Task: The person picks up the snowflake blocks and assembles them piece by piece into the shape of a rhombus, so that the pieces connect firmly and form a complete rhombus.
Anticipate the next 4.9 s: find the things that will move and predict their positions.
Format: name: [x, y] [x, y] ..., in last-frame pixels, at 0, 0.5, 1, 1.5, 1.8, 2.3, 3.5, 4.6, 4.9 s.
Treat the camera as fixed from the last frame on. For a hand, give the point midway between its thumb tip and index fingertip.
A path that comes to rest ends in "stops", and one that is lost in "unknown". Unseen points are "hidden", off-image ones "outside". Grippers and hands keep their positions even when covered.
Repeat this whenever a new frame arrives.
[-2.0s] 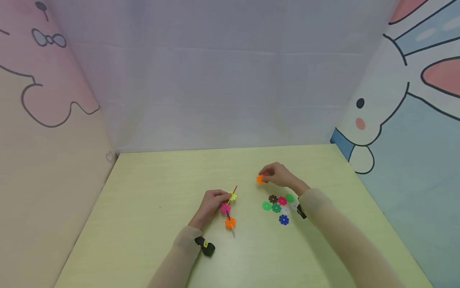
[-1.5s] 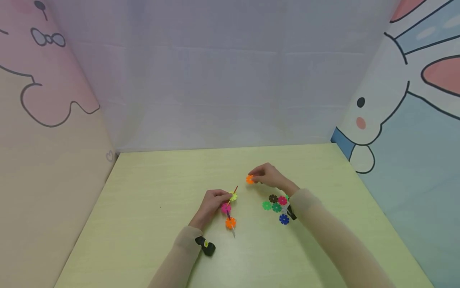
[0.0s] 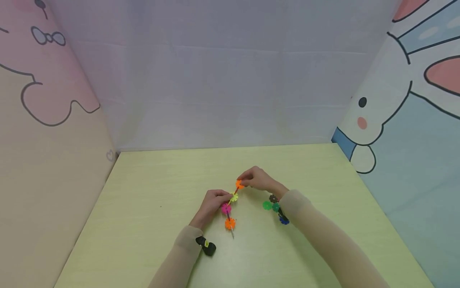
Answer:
light green snowflake block: hidden hidden hidden hidden hidden hidden hidden [287, 190] [271, 189]
right hand: [238, 182] [238, 183] [237, 182] [237, 181] [235, 182] [237, 182] [284, 194] [286, 188] [270, 187]

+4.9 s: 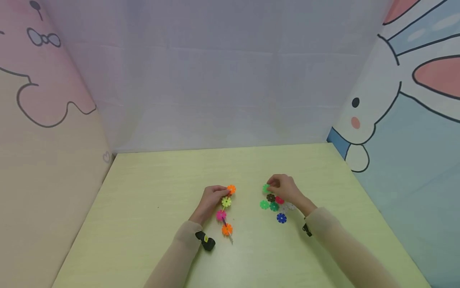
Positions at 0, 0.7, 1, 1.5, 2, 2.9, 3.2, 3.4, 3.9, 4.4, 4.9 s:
multicolored chain of snowflake blocks: [222, 214] [222, 213] [223, 213] [223, 213] [226, 214] [226, 214] [226, 214] [227, 214] [227, 214] [229, 215] [232, 216]
light green snowflake block: [267, 189] [244, 192] [239, 193] [235, 193] [234, 194] stops
right hand: [266, 187] [244, 193] [240, 194] [236, 195] [235, 197] [232, 199] stops

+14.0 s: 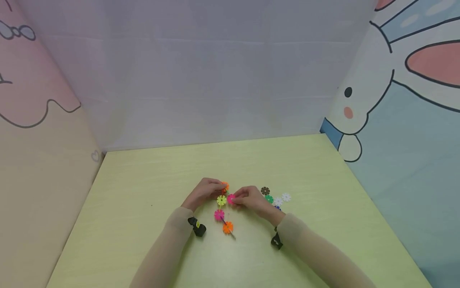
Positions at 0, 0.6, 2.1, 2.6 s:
multicolored chain of snowflake blocks: [220, 211] [221, 211] [224, 216] [229, 219]
orange snowflake block: [225, 187] [227, 188] [216, 196] [214, 202]
left hand: [226, 188] [227, 189] [226, 193] [227, 199]

